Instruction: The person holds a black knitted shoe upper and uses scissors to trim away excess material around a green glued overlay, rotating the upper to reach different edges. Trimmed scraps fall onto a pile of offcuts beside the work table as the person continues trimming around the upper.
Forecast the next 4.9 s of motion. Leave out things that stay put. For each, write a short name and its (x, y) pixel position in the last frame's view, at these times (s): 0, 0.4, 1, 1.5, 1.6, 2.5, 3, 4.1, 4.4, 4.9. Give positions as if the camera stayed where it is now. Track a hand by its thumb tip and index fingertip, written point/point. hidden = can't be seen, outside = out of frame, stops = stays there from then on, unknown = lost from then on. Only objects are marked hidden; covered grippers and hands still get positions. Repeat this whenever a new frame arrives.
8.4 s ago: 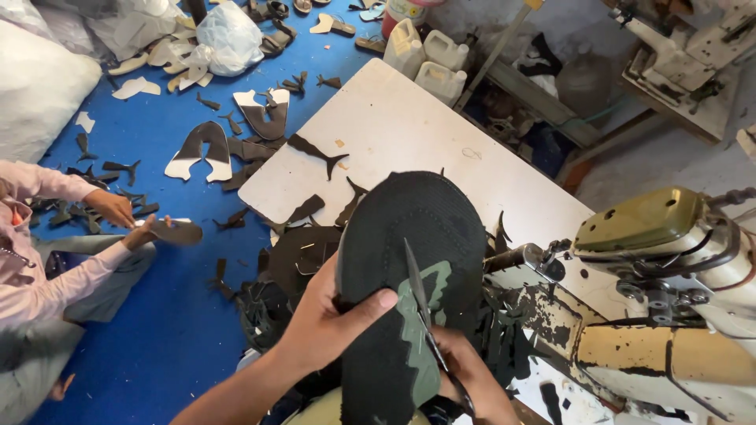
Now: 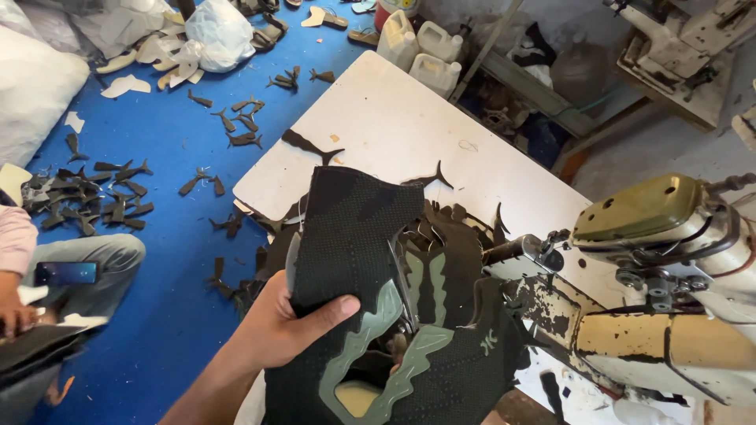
metal scissors: hidden hidden (417, 316) (451, 305) (461, 305) (527, 351) (520, 358) (590, 339) (696, 310) (368, 241)
black shoe upper with green overlay: (372, 325) (371, 334) (134, 319) (215, 297) stops
black shoe upper with green overlay: (428, 281) (428, 281) (428, 281) (428, 281) (428, 281) (428, 281) (428, 281) (439, 270) (484, 375) (384, 305)
stack of black shoe uppers: (446, 277) (446, 277) (446, 277) (446, 277) (446, 277) (446, 277) (446, 277) (445, 299) (488, 362) (378, 327)
left hand: (351, 307)/(352, 302) (351, 306)/(357, 287) outside/(32, 300) (232, 297)/(211, 299) (246, 282)/(224, 278) (348, 318)/(320, 286) (429, 311)/(363, 265) (392, 367)/(353, 327) outside (365, 395)/(363, 371)

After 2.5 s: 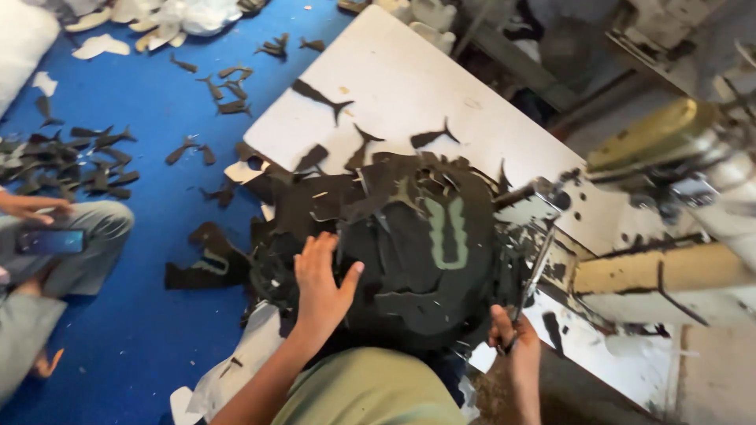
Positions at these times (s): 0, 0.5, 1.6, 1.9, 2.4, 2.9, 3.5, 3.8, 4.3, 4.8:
metal scissors: (527, 293) (518, 302) (591, 261) (694, 200) (381, 188) (546, 244) (524, 263) (523, 279) (520, 285) (512, 312)
black shoe upper with green overlay: (444, 236) (444, 236) (448, 217) (499, 295) (392, 257) (419, 261) (423, 246) (423, 246) (421, 272) (419, 204)
stack of black shoe uppers: (425, 260) (425, 260) (453, 243) (508, 284) (389, 275) (415, 280) (423, 268) stops
left hand: (360, 266)/(333, 236) (438, 258)/(374, 215) (409, 302)/(366, 274) (436, 406)/(426, 363) (390, 321)/(386, 301) (384, 268)/(348, 242) (412, 262)/(364, 219) (431, 261)/(390, 208) (411, 287)/(399, 269) (372, 207)/(378, 202)
right hand: (497, 308)/(496, 317) (477, 321)/(485, 322) (529, 331)/(532, 297) (691, 294)/(633, 227) (434, 197)/(411, 166) (512, 265)/(522, 263) (515, 283)/(522, 269) (511, 309)/(510, 304) (516, 292)/(526, 283) (514, 343)/(494, 350)

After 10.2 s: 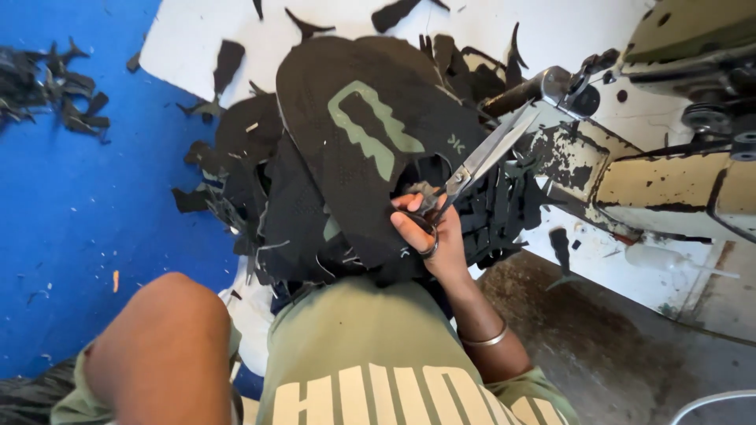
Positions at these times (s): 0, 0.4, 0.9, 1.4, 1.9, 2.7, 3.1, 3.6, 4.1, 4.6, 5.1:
metal scissors: (458, 181) (489, 195) (429, 213) (435, 217) (424, 218) (405, 215) (402, 192) (410, 182) (400, 190) (392, 187) (407, 220)
black shoe upper with green overlay: (372, 130) (380, 140) (363, 140) (345, 130) (382, 174) (325, 103) (314, 112) (321, 123) (316, 111) (293, 117) (333, 135)
left hand: outside (335, 216)/(263, 165) (349, 196)/(353, 174) (328, 179)/(326, 147) (371, 222)/(374, 195) (353, 196)/(347, 169) (350, 195)/(348, 176) (359, 202)/(363, 195) (335, 180)/(329, 160) (318, 184)/(313, 159) (342, 202)/(344, 189)
right hand: (397, 220)/(414, 208) (422, 230)/(439, 212) (406, 256)/(402, 226) (428, 252)/(421, 255) (392, 268)/(403, 253) (395, 280)/(381, 238) (403, 283)/(385, 248) (407, 278)/(403, 244) (397, 274)/(392, 248) (392, 281)/(381, 254) (402, 274)/(376, 245)

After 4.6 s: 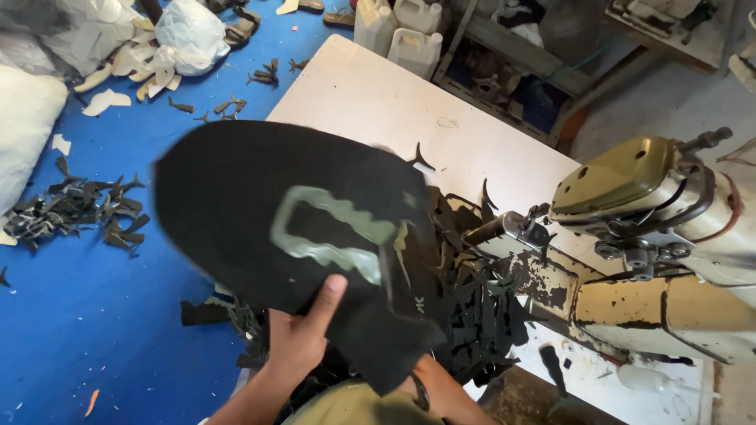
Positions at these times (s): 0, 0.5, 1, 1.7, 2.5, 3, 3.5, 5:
metal scissors: (390, 287) (402, 314) (401, 326) (400, 326) (411, 332) (404, 331) (406, 326) (412, 260)
black shoe upper with green overlay: (319, 230) (346, 243) (360, 244) (374, 261) (384, 281) (374, 282) (386, 295) (398, 271)
left hand: (333, 280)/(331, 261) (350, 294)/(351, 285) (332, 277)/(337, 266) (347, 288)/(349, 265) (363, 310)/(366, 289) (352, 296)/(357, 281) (367, 303)/(368, 272) (370, 298)/(357, 230)
right hand: (389, 376)/(378, 349) (397, 362)/(375, 336) (394, 374)/(409, 381) (392, 374)/(402, 376) (398, 375)/(402, 368) (399, 378)/(411, 383) (393, 374)/(382, 345) (475, 357)/(452, 323)

